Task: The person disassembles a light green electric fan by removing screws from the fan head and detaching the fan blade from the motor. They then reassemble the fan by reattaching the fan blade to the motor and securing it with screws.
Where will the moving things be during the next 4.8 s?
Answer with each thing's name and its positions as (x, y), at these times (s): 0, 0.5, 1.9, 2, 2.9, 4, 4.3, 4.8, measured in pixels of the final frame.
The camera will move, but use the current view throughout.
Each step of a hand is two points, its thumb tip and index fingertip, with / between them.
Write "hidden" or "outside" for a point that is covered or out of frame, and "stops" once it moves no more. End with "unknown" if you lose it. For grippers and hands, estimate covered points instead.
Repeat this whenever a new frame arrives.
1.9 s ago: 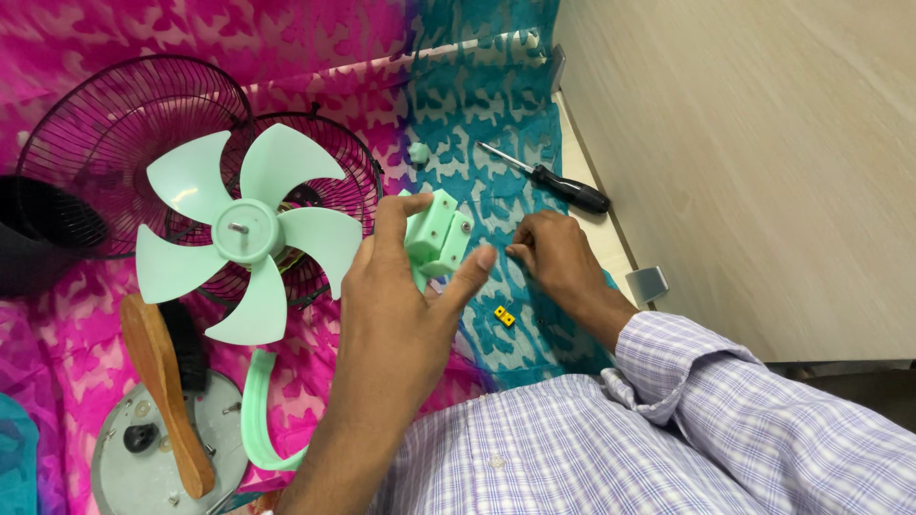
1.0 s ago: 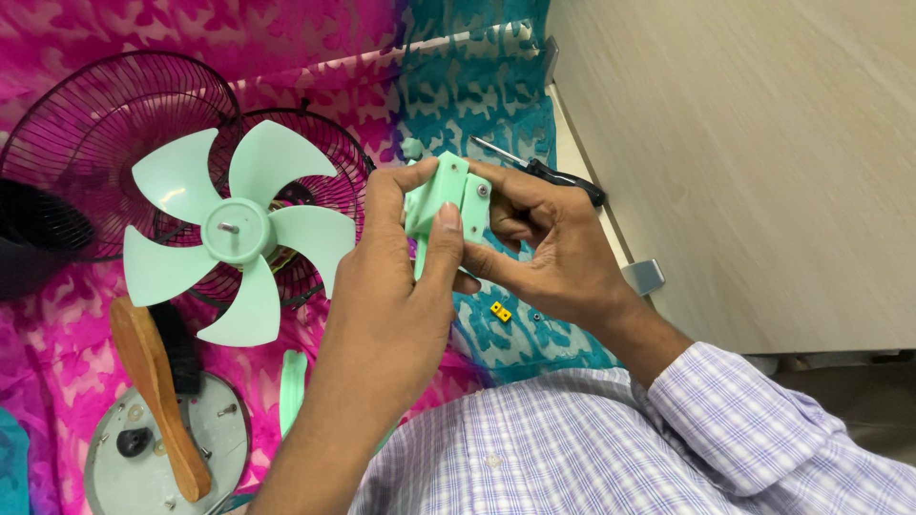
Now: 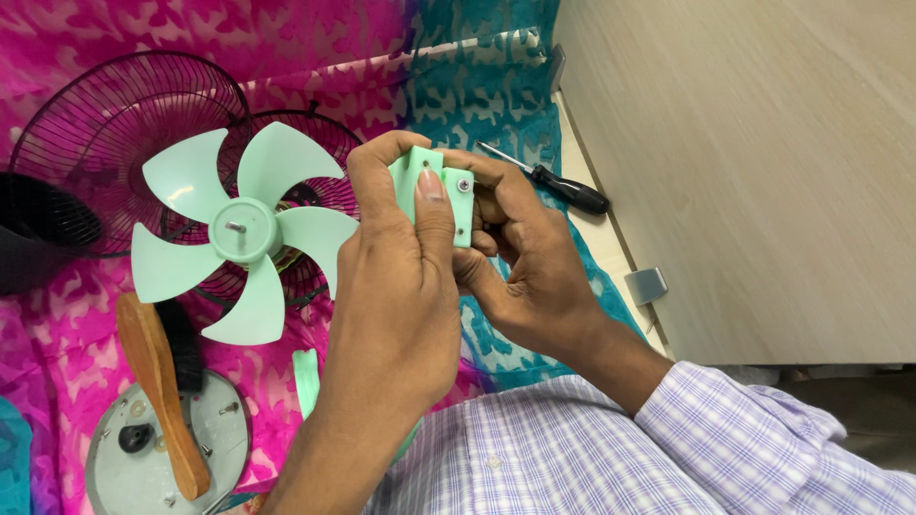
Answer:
light green curved handle with bracket: (459, 209) (460, 244) (471, 179) (462, 176) (470, 180) (452, 181) (443, 194) (411, 196)
light green bracket half: (415, 180) (416, 219) (371, 100) (402, 123) (422, 168) (423, 172) (411, 192) (375, 187)
left hand: (433, 170)/(428, 153) (441, 222)/(431, 175) (368, 96)/(381, 100) (398, 130)/(384, 116) (454, 160)/(414, 136) (395, 142)/(407, 101) (375, 186)/(351, 194) (352, 151)/(416, 179)
right hand: (429, 259)/(442, 163) (421, 300)/(421, 180) (455, 213)/(453, 142) (453, 213)/(451, 141) (439, 225)/(440, 157) (420, 230)/(429, 151) (421, 241)/(421, 144) (485, 159)/(447, 175)

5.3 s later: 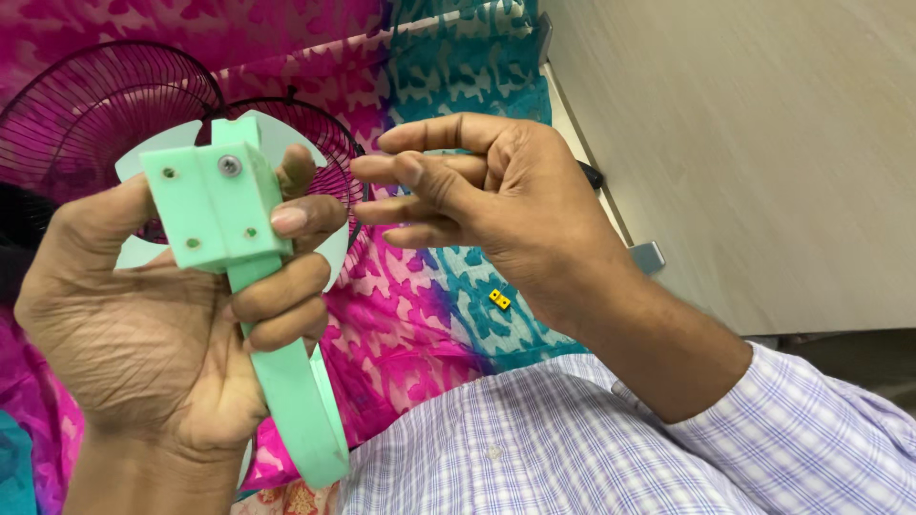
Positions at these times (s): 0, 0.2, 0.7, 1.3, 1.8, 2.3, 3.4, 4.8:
light green curved handle with bracket: (246, 212) (242, 233) (361, 219) (415, 278) (409, 302) (406, 297) (404, 294) (413, 295)
light green bracket half: (183, 209) (177, 231) (361, 192) (418, 265) (411, 289) (409, 284) (407, 282) (418, 286)
black-handled screwdriver: (590, 175) (590, 175) (590, 175) (527, 161) (505, 151) (448, 210) (350, 211) (399, 207)
left hand: (120, 179)/(301, 176) (125, 196)/(296, 200) (402, 183)/(411, 200) (442, 280)/(430, 266) (428, 303)/(416, 278) (427, 298)/(414, 277) (428, 293)/(413, 276) (440, 298)/(419, 282)
right hand: (408, 152)/(387, 147) (400, 157)/(390, 173) (480, 239)/(474, 236) (558, 199)/(559, 161) (559, 147)/(557, 144) (488, 201)/(497, 175) (423, 223)/(415, 185) (415, 186)/(455, 197)

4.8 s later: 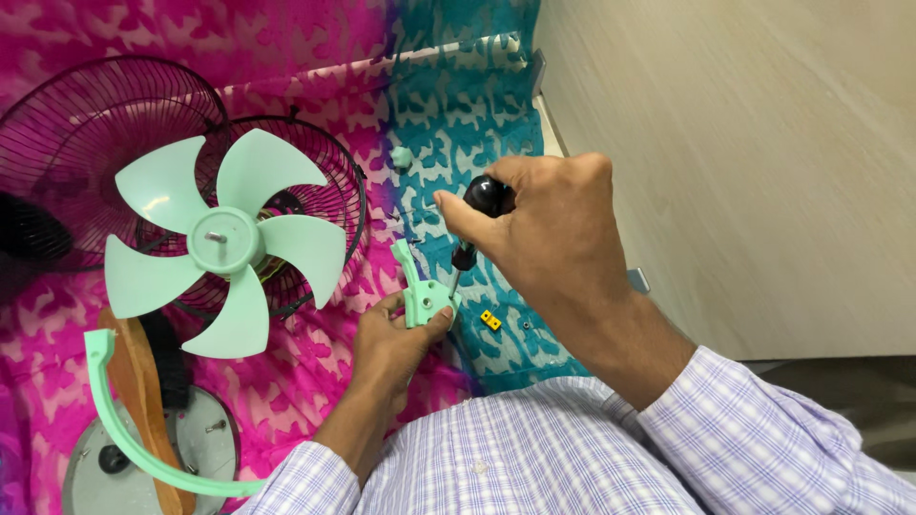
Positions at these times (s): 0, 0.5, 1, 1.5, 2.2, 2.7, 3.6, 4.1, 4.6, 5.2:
light green curved handle with bracket: (421, 309) (438, 265) (453, 269) (458, 260) (421, 294) stops
light green bracket half: (426, 300) (424, 253) (455, 248) (458, 237) (427, 284) (432, 285) stops
black-handled screwdriver: (472, 229) (584, 250) (542, 248) (552, 250) (514, 211) (502, 222) (462, 224) (475, 214) (467, 216) (465, 217)
left hand: (449, 313)/(428, 296) (456, 278)/(430, 219) (465, 282)/(440, 239) (477, 267)/(436, 236) (444, 288)/(415, 287) (450, 294)/(405, 285) (454, 294)/(405, 281) (459, 299)/(410, 279) (452, 300)/(406, 286) (453, 297)/(414, 286)
right hand: (440, 203)/(478, 216) (567, 155)/(563, 151) (490, 274)/(475, 219) (489, 263)/(476, 210) (528, 168)/(546, 158) (503, 189)/(523, 174) (453, 214)/(439, 194) (444, 205)/(489, 205) (464, 210)/(453, 179) (459, 207)/(452, 183)

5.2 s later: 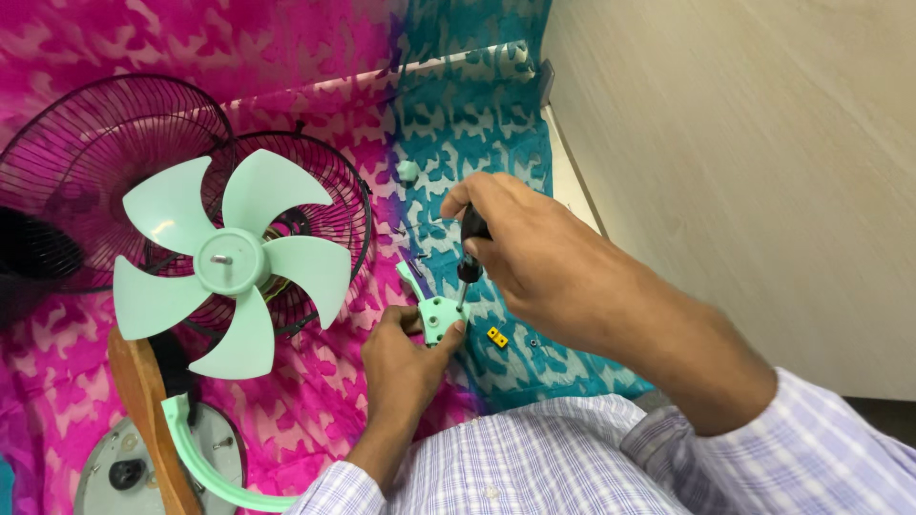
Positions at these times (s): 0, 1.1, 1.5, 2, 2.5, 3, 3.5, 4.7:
light green curved handle with bracket: (434, 326) (440, 326) (438, 326) (437, 327) (433, 326) (438, 324) (436, 324) (424, 302)
light green bracket half: (439, 318) (445, 316) (443, 317) (441, 317) (438, 315) (443, 314) (441, 315) (410, 294)
black-handled screwdriver: hidden (473, 295) (457, 288) hidden (451, 348) hidden (464, 316) (555, 248)
left hand: (460, 327)/(420, 315) (464, 325)/(422, 313) (463, 327)/(420, 312) (459, 326)/(418, 313) (460, 327)/(415, 312) (463, 325)/(419, 312) (462, 325)/(417, 312) (453, 318)/(431, 279)
right hand: (465, 248)/(457, 222) (450, 249)/(457, 226) (426, 223)/(463, 228) (476, 238)/(468, 214) (443, 234)/(486, 242) (483, 257)/(483, 228) (454, 244)/(507, 248) (587, 216)/(570, 248)

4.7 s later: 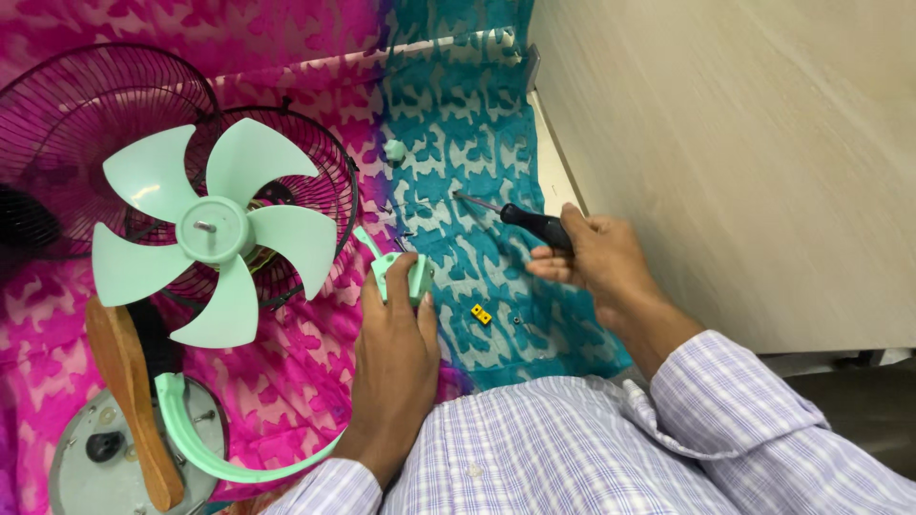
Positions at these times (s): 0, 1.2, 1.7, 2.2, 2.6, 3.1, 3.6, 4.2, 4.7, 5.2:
light green curved handle with bracket: (401, 280) (322, 211) (232, 93) (309, 161) (302, 136) (324, 128) (327, 133) (367, 149) (370, 157) (385, 165)
light green bracket half: (386, 272) (288, 204) (139, 56) (208, 107) (250, 137) (275, 119) (274, 127) (324, 135) (329, 144) (346, 150)
black-handled screwdriver: (527, 220) (501, 285) stops
small metal nut: hidden (479, 229) (415, 203) (404, 145) (339, 99) (350, 66) (352, 83) (398, 116) hidden hidden
left hand: (429, 296)/(409, 258) (356, 249)/(281, 213) (223, 121)/(200, 98) (305, 151)/(288, 144) (326, 135)/(273, 124) (375, 132)/(274, 93) (379, 149)/(273, 100) (412, 168)/(319, 87) (409, 176)/(322, 102) (423, 180)/(343, 107)
right hand: (566, 199)/(549, 231) (484, 232)/(483, 234) (427, 206)/(423, 206) (422, 156)/(414, 147) (349, 112)/(346, 94) (367, 89)/(356, 64) (374, 109)/(368, 82) (414, 125)/(415, 123) (417, 136)/(400, 146) (437, 144)/(422, 154)

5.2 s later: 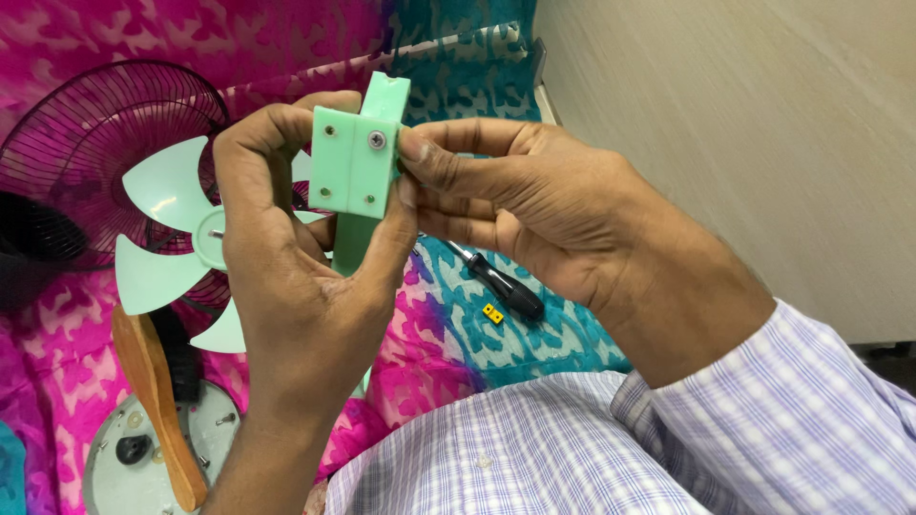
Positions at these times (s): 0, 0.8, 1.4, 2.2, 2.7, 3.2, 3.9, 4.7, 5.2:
light green curved handle with bracket: (371, 172) (352, 163) (376, 148) (365, 142) (375, 143) (377, 169) (399, 171) (398, 163) (402, 162)
light green bracket half: (332, 160) (312, 156) (334, 139) (320, 135) (332, 135) (336, 161) (360, 159) (359, 155) (363, 152)
small metal nut: hidden (379, 131) (401, 113) (392, 104) (405, 103) (404, 134) (425, 135) hidden hidden
left hand: (409, 184)/(326, 120) (395, 176)/(308, 120) (416, 163)/(320, 116) (413, 154)/(315, 107) (417, 159)/(327, 98) (415, 182)/(325, 122) (432, 181)/(349, 131) (432, 172)/(351, 120) (437, 174)/(358, 113)
right hand: (421, 149)/(412, 159) (391, 140)/(396, 128) (413, 126)/(407, 112) (405, 118)/(410, 102) (422, 120)/(416, 104) (413, 140)/(412, 122) (436, 146)/(433, 124) (439, 148)/(426, 143) (449, 145)/(436, 154)

